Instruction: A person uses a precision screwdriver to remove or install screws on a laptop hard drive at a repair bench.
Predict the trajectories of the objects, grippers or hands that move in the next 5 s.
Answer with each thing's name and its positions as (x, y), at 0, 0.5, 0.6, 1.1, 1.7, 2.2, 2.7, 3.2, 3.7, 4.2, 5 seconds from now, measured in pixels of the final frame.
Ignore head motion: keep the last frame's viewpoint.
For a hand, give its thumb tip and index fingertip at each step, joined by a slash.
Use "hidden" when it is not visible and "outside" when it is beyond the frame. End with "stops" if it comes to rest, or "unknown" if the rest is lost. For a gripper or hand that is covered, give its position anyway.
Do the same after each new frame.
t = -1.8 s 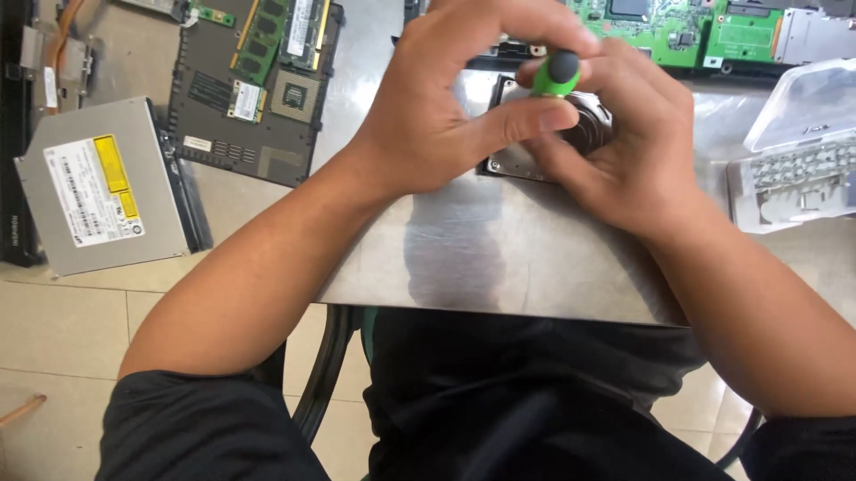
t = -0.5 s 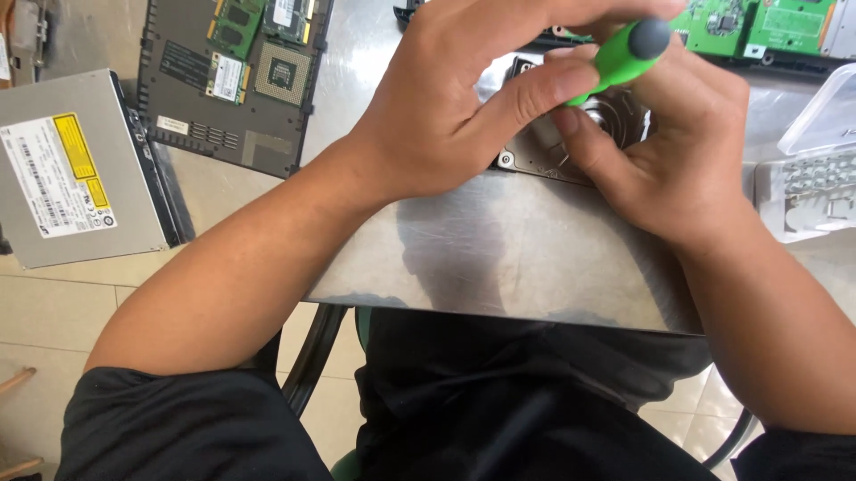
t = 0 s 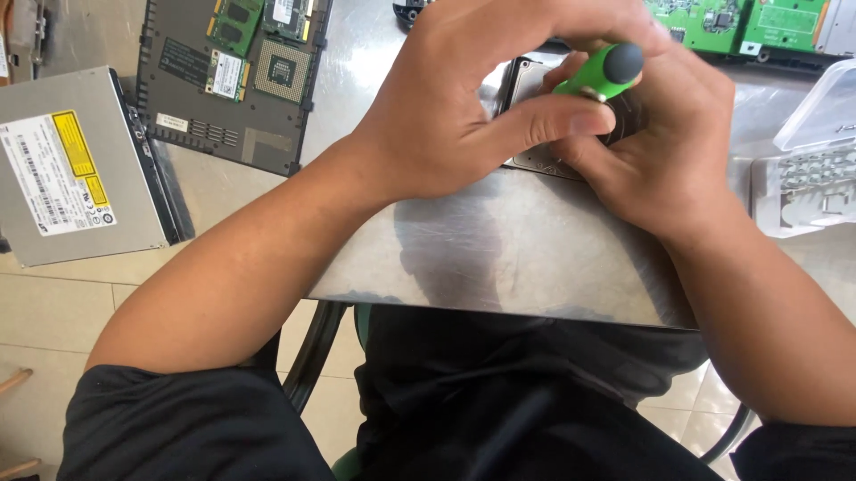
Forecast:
green precision screwdriver: (588, 83) (627, 45) (646, 34) (686, 13) outside outside outside (684, 2) (643, 31) (643, 103) (608, 112)
left hand: (615, 108)/(644, 42) (522, 72)/(553, 49) (527, 89)/(549, 73) (558, 90)/(536, 86) (715, 100)/(710, 103) outside outside (565, 76)/(557, 72) (500, 140)/(501, 143) (487, 160)/(510, 92) (484, 156)/(508, 69)
right hand: (557, 97)/(566, 89) (579, 79)/(602, 28) (595, 67)/(625, 19) (653, 25)/outside (660, 28)/outside (665, 38)/(709, 13) (627, 71)/(656, 48) (648, 30)/(666, 42) (642, 18)/(686, 8) (552, 124)/(578, 95) (539, 143)/(546, 112)

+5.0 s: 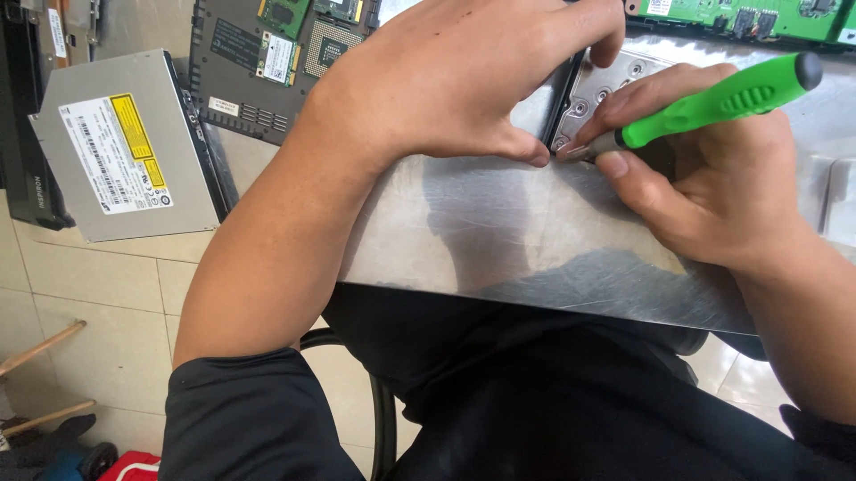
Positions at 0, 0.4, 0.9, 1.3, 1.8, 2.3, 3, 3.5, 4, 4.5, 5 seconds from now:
green precision screwdriver: (685, 115) (759, 65) (784, 54) (764, 58) (765, 44) (771, 40) (782, 55) (704, 112) (692, 128) (629, 177) (672, 156)
silver laptop hard drive: (626, 112) (632, 111) (637, 114) (624, 118) (625, 111) (618, 109) (623, 116) (608, 114) (612, 107) (617, 102) (576, 126)
left hand: (539, 154)/(577, 64) (534, 146)/(544, 117) (555, 143)/(536, 133) (560, 145)/(526, 135) (509, 100)/(525, 125) (564, 101)/(541, 89) (556, 157)/(574, 112) (568, 146)/(586, 78) (568, 132)/(595, 66) (619, 144)/(784, 66) (739, 162)/(755, 157)
right hand: (602, 144)/(613, 112) (674, 96)/(725, 55) (696, 82)/(730, 42) (673, 87)/(701, 51) (675, 76)/(703, 43) (670, 77)/(710, 45) (693, 78)/(735, 40) (620, 136)/(636, 117) (613, 147)/(632, 128) (588, 171)/(619, 152) (610, 145)/(628, 141)

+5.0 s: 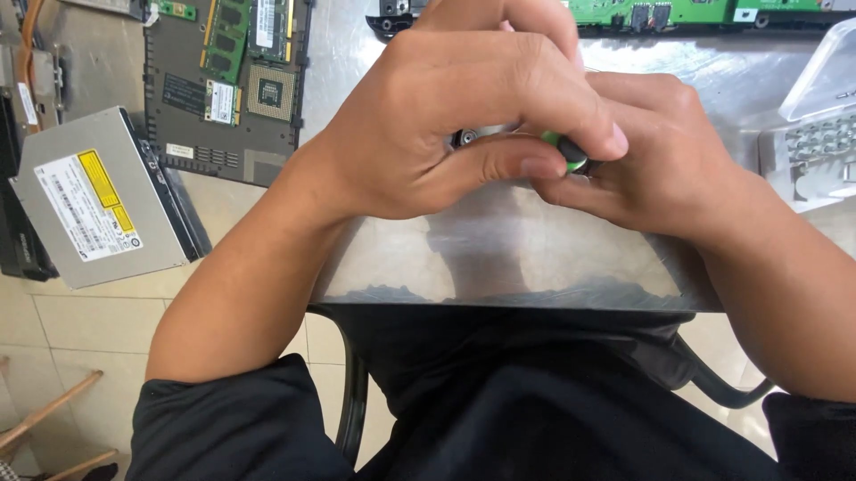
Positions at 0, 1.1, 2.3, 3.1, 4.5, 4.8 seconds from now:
green precision screwdriver: (566, 151) (547, 104) (535, 125) (546, 125) (559, 123) (572, 124)
silver laptop hard drive: (502, 132) (524, 122) (518, 121) (521, 116) (529, 120) (523, 114)
left hand: (570, 152)/(602, 145) (540, 138)/(621, 79) (548, 181)/(572, 104) (504, 82)/(563, 100) (537, 100)/(595, 75) (549, 134)/(568, 108)
right hand: (533, 146)/(546, 140) (553, 126)/(576, 117) (521, 170)/(531, 120) (525, 139)/(538, 115) (541, 141)/(545, 119) (508, 153)/(525, 120)

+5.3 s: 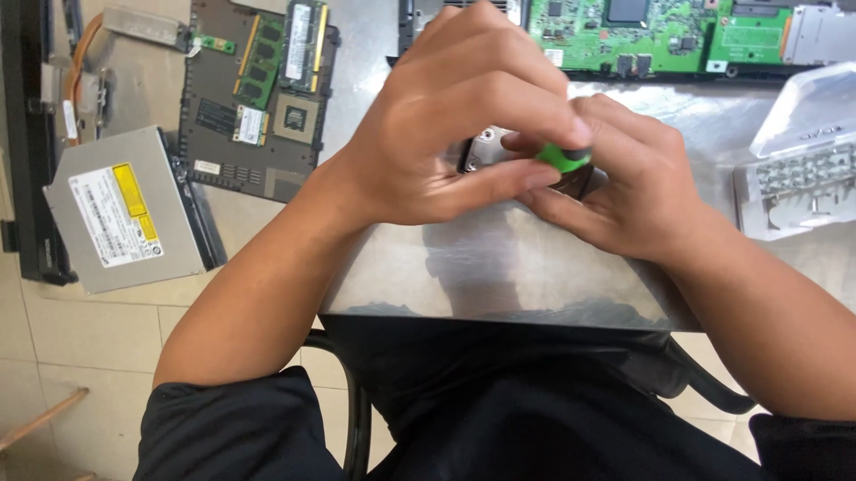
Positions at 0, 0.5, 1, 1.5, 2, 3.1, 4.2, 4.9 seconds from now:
green precision screwdriver: (562, 156) (560, 158) (563, 155) (560, 104) (654, 60) (642, 59) (636, 64) (637, 68)
left hand: (563, 163)/(577, 134) (561, 133)/(584, 127) (563, 173)/(577, 134) (521, 88)/(547, 64) (541, 182)/(540, 140) (549, 120)/(515, 143) (540, 155)/(523, 127) (539, 97)/(511, 115)
right hand: (522, 170)/(524, 141) (528, 170)/(546, 154) (505, 191)/(524, 149) (523, 162)/(539, 101) (588, 103)/(658, 46) (588, 77)/(653, 45) (583, 83)/(642, 43) (588, 92)/(643, 51)

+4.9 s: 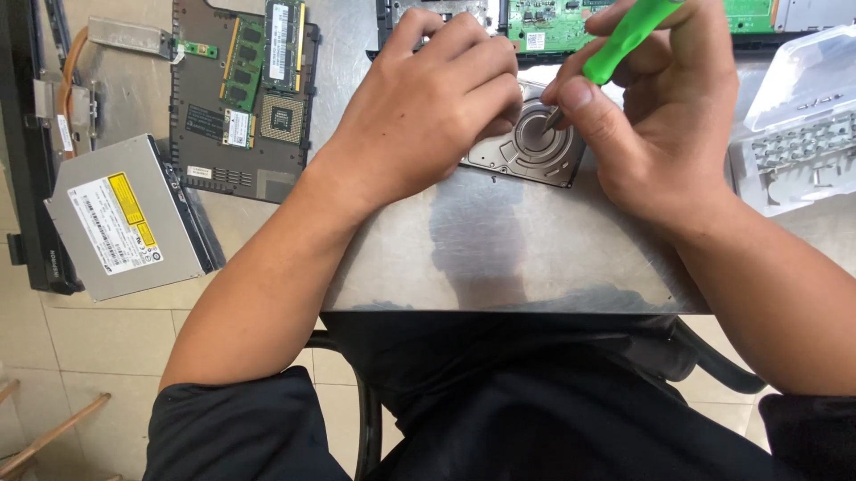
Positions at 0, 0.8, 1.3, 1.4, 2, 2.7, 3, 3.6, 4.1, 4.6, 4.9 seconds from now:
green precision screwdriver: (613, 51) (575, 72) (581, 74) (577, 79) (568, 114) stops
left hand: (519, 86)/(492, 106) (514, 126)/(495, 102) (513, 114)/(499, 104) (513, 114)/(499, 103) (505, 120)/(501, 101) (503, 120)/(499, 103) (501, 120)/(499, 102) (502, 125)/(498, 102) (500, 134)/(493, 107) stops
right hand: (565, 78)/(617, 33) (530, 114)/(563, 68) (526, 109)/(568, 69) (525, 113)/(568, 65) (501, 156)/(534, 115) (496, 166)/(529, 123) (497, 166)/(528, 123) (498, 154)/(530, 116) stops

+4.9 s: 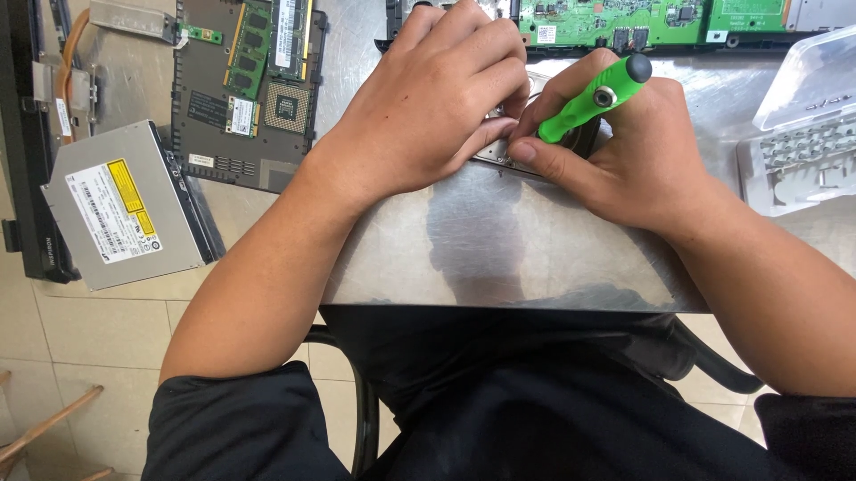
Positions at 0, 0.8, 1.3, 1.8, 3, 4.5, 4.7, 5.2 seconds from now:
green precision screwdriver: (578, 111) (574, 113) (573, 113) (574, 112) (572, 116) (565, 124) (582, 115) (597, 100)
left hand: (511, 125)/(509, 95) (512, 124)/(508, 96) (512, 124)/(508, 96) (511, 123)/(507, 94) (509, 127)/(500, 102) (509, 123)/(500, 100) (512, 123)/(501, 104) (520, 141)/(497, 119)
right hand: (509, 144)/(541, 114) (511, 151)/(537, 118) (511, 149)/(535, 120) (509, 148)/(535, 122) (506, 156)/(525, 134) (505, 159)/(520, 141) (513, 144)/(529, 129) (522, 126)/(539, 117)

